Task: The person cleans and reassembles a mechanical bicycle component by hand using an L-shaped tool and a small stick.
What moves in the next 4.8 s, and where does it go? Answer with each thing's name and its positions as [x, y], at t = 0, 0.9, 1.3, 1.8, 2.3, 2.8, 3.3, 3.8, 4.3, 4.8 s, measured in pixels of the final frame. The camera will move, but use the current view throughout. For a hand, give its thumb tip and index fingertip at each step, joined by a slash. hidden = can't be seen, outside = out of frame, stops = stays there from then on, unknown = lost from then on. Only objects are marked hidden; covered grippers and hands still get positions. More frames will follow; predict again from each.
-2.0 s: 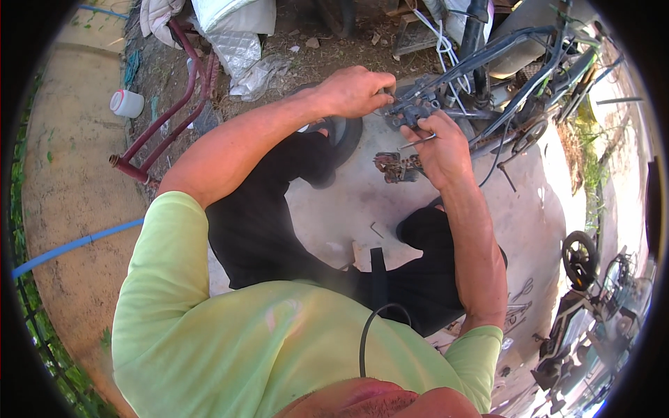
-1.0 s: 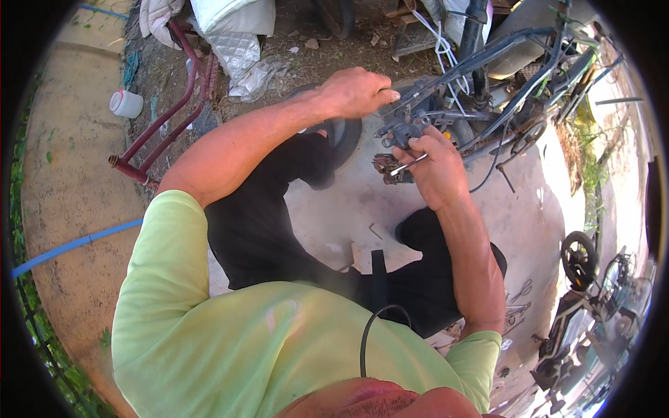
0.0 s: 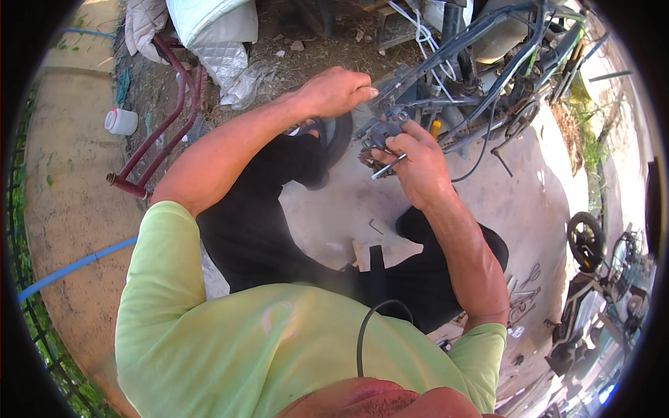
dark grey brake caliper: [382, 132] [400, 119] [412, 142] [428, 154] [460, 186] [460, 184] [462, 181] [461, 178] [458, 170] [411, 178]
silver L-shaped hex key: [389, 166] [413, 157] [414, 171] [437, 198] [459, 225] [461, 205] [464, 199] [462, 197] [466, 212] [427, 224]
left hand: [373, 96]/[361, 92] [368, 80]/[364, 99] [389, 104]/[382, 131] [410, 121]/[397, 150] [335, 129]/[332, 127] [361, 131]/[360, 128] [371, 132]/[371, 132] [371, 131]/[366, 129] [344, 143]/[341, 140] [355, 151]/[354, 140]
right hand: [392, 136]/[384, 128] [415, 118]/[405, 111] [397, 124]/[404, 118] [405, 142]/[413, 133] [446, 175]/[456, 165] [447, 184]/[459, 171] [446, 186]/[459, 170] [446, 182]/[458, 167] [444, 163]/[449, 156] [410, 156]/[403, 153]

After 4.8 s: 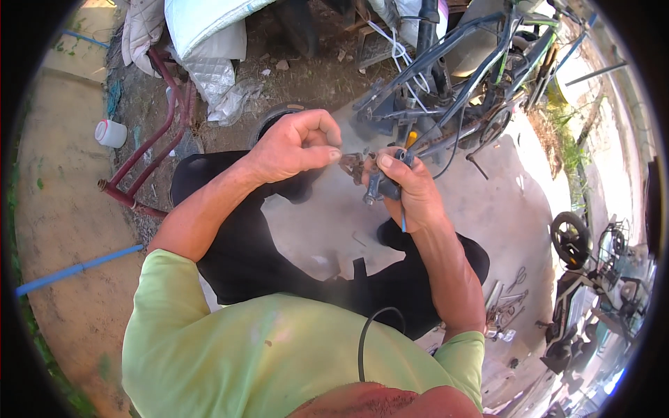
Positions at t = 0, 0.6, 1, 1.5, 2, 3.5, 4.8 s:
dark grey brake caliper: [386, 179] [391, 181] [390, 180] [396, 180] [387, 183] [387, 181] [362, 152]
silver L-shaped hex key: [403, 219] [409, 223] [404, 225] [405, 226] hidden [396, 226] [360, 194]
left hand: [335, 155]/[333, 146] [365, 170]/[370, 158] [360, 165]/[367, 154] [358, 162]/[363, 151] [360, 159]/[360, 151] [363, 166]/[366, 146] [353, 146]/[357, 133]
right hand: [384, 158]/[378, 156] [383, 164]/[379, 163] [383, 162]/[380, 158] [388, 165]/[390, 149] [372, 181]/[383, 154] [376, 174]/[375, 151] [353, 157]/[355, 150]

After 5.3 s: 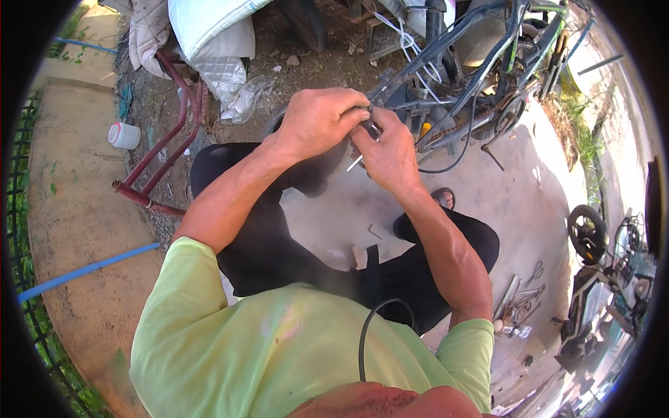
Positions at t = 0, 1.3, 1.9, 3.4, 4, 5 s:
dark grey brake caliper: [366, 123] [372, 81] [374, 83] stops
silver L-shaped hex key: [355, 163] [377, 90] stops
left hand: [363, 113]/[366, 103] [377, 67]/[376, 62] [380, 66]/[376, 62] [377, 69]/[373, 63] [377, 71]/[377, 61] [380, 68]/[381, 60]
right hand: [356, 128]/[363, 119] [362, 85]/[385, 84] [364, 88]/[384, 85] [368, 88]/[386, 84] stops

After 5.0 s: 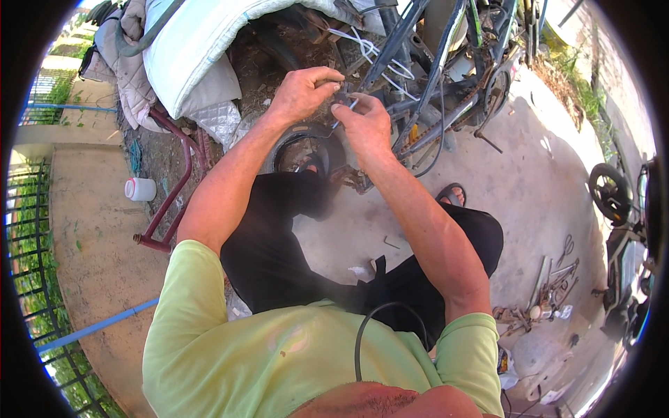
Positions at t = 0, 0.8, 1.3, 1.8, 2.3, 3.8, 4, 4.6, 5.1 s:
left hand: [339, 85]/[340, 77] [342, 84]/[342, 78] [342, 85]/[347, 78] [341, 86]/[342, 78] [341, 84]/[344, 78] [345, 87]/[346, 86] [345, 85]/[344, 82] [313, 119]/[326, 111] [329, 121]/[328, 110]
right hand: [336, 107]/[353, 99] [348, 102]/[353, 97] [342, 102]/[351, 97] [348, 100]/[353, 97] [355, 101]/[361, 97] [364, 101]/[362, 97] [363, 101]/[361, 97] [359, 103]/[360, 98] [364, 101]/[361, 98]

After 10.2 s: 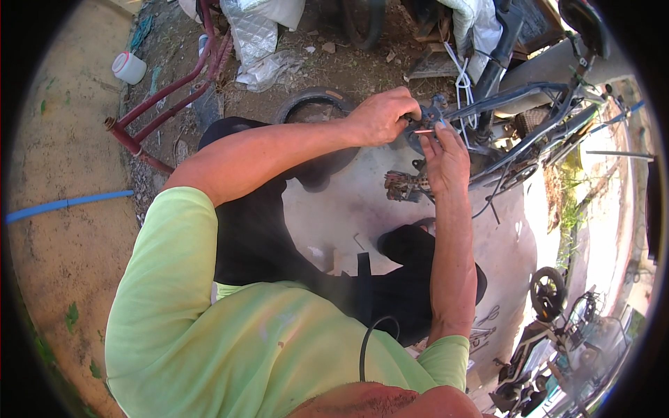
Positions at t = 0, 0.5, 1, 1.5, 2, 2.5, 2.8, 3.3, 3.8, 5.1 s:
left hand: [403, 124]/[415, 116] [408, 123]/[411, 112] [410, 122]/[401, 113] stops

